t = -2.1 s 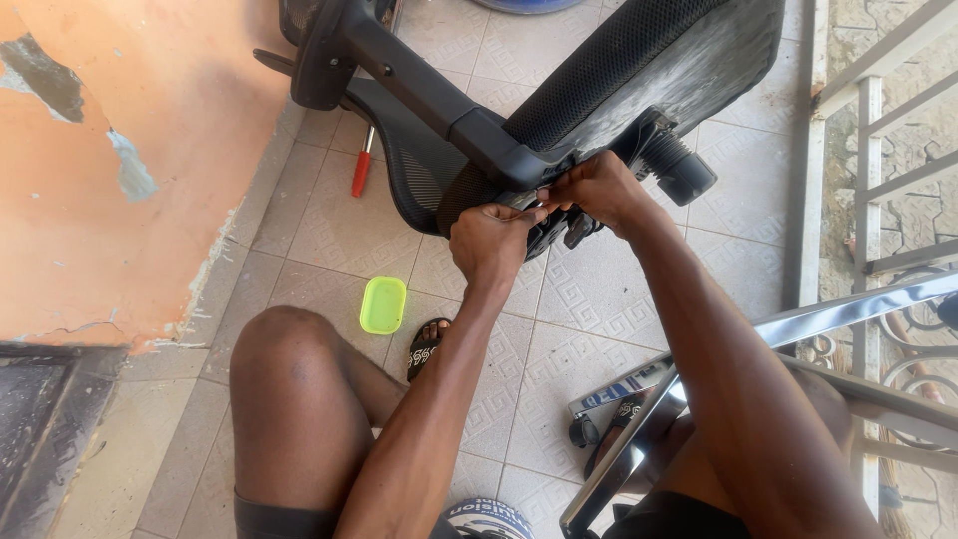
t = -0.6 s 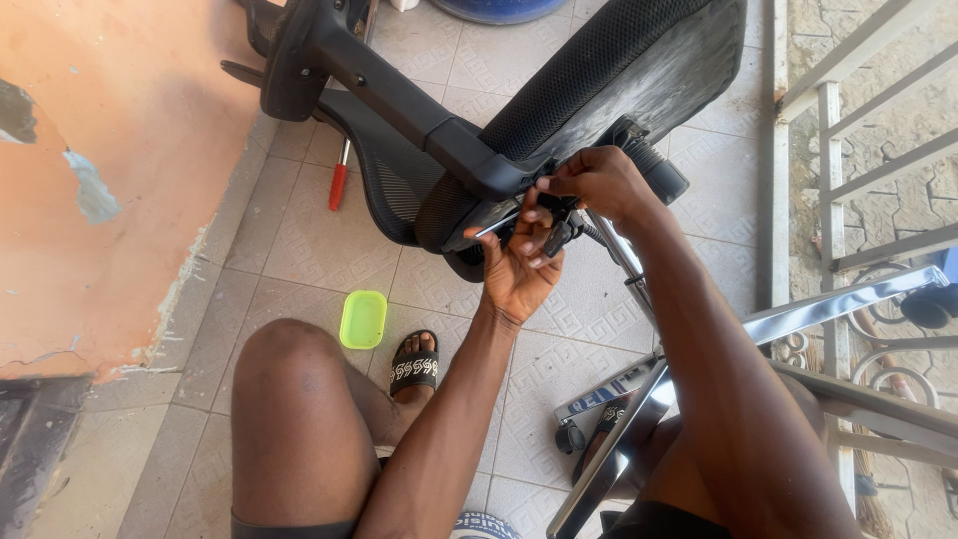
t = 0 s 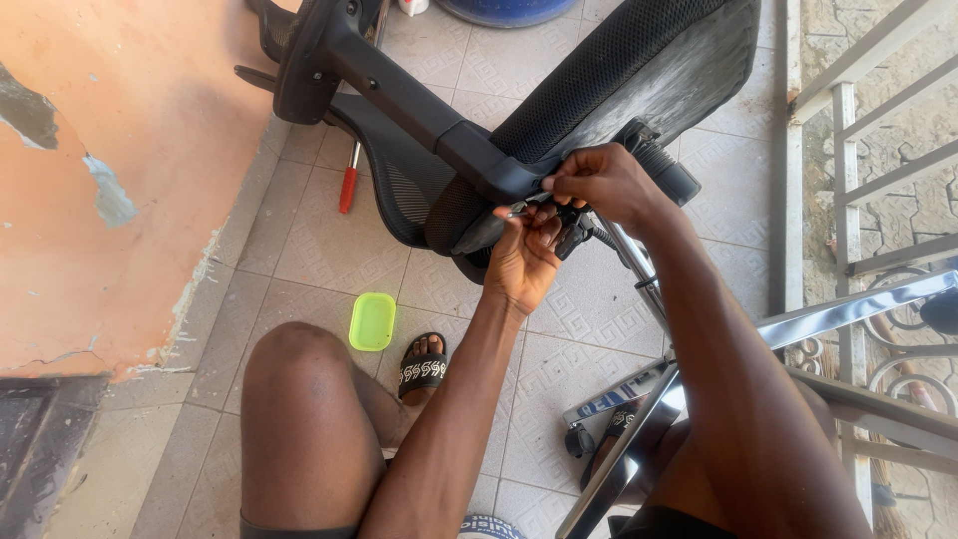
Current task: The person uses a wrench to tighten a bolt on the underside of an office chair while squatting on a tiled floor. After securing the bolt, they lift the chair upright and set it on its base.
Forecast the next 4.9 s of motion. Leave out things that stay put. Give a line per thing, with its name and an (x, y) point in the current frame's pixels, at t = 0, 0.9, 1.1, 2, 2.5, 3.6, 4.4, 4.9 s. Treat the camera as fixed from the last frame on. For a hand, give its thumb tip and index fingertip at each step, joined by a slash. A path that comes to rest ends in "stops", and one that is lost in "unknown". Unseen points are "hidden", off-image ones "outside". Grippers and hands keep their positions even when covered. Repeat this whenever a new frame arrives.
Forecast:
black mesh office chair: (557, 126) (557, 126) (557, 126) (557, 126) (557, 126) (582, 105) (560, 17) outside
small metal hex wrench: (519, 208) (528, 199) (531, 198) (541, 194) (562, 189) (619, 161) (743, 85) outside
left hand: (504, 217)/(529, 217) (537, 200)/(539, 209) (543, 195)/(539, 206) (567, 177)/(553, 199) (569, 183)/(548, 196) (489, 168)/(483, 185) outside outside
right hand: (544, 187)/(558, 192) (536, 191)/(542, 182) (545, 187)/(550, 177) (580, 164)/(585, 173) (578, 181)/(574, 191) (650, 109)/(630, 128) (713, 69)/(699, 73) outside

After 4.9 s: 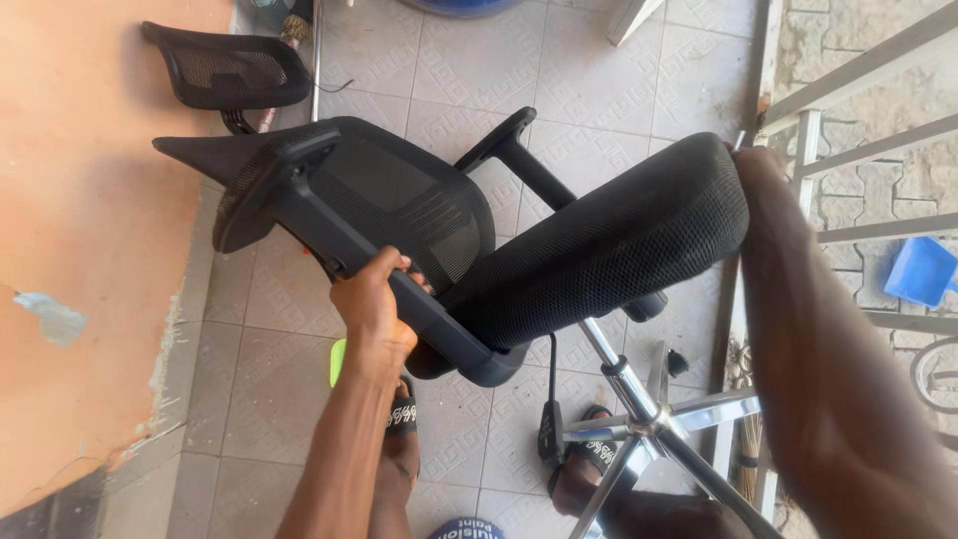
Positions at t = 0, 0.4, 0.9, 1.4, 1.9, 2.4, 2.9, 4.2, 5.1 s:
black mesh office chair: (516, 284) (518, 273) (523, 263) (547, 240) (531, 275) (514, 263) (503, 231) (526, 251) (543, 239)
small metal hex wrench: (739, 141) (793, 171) (865, 213) (871, 287) (821, 319) (762, 388) hidden hidden hidden
left hand: (403, 257)/(393, 250) (430, 263)/(416, 257) (438, 341)/(403, 328) (432, 345)/(401, 328) (424, 398)/(417, 401) (383, 355)/(377, 350) (358, 350)/(349, 313) (307, 302)/(197, 210) (297, 250)/(283, 145)
right hand: (722, 133)/(694, 153) (703, 197)/(700, 202) (798, 223)/(807, 219) (809, 273)/(815, 263) (811, 308)/(813, 371) (756, 384)/(731, 409) (717, 345)/(687, 378) (784, 205)/(809, 141) (830, 298)/(845, 252)

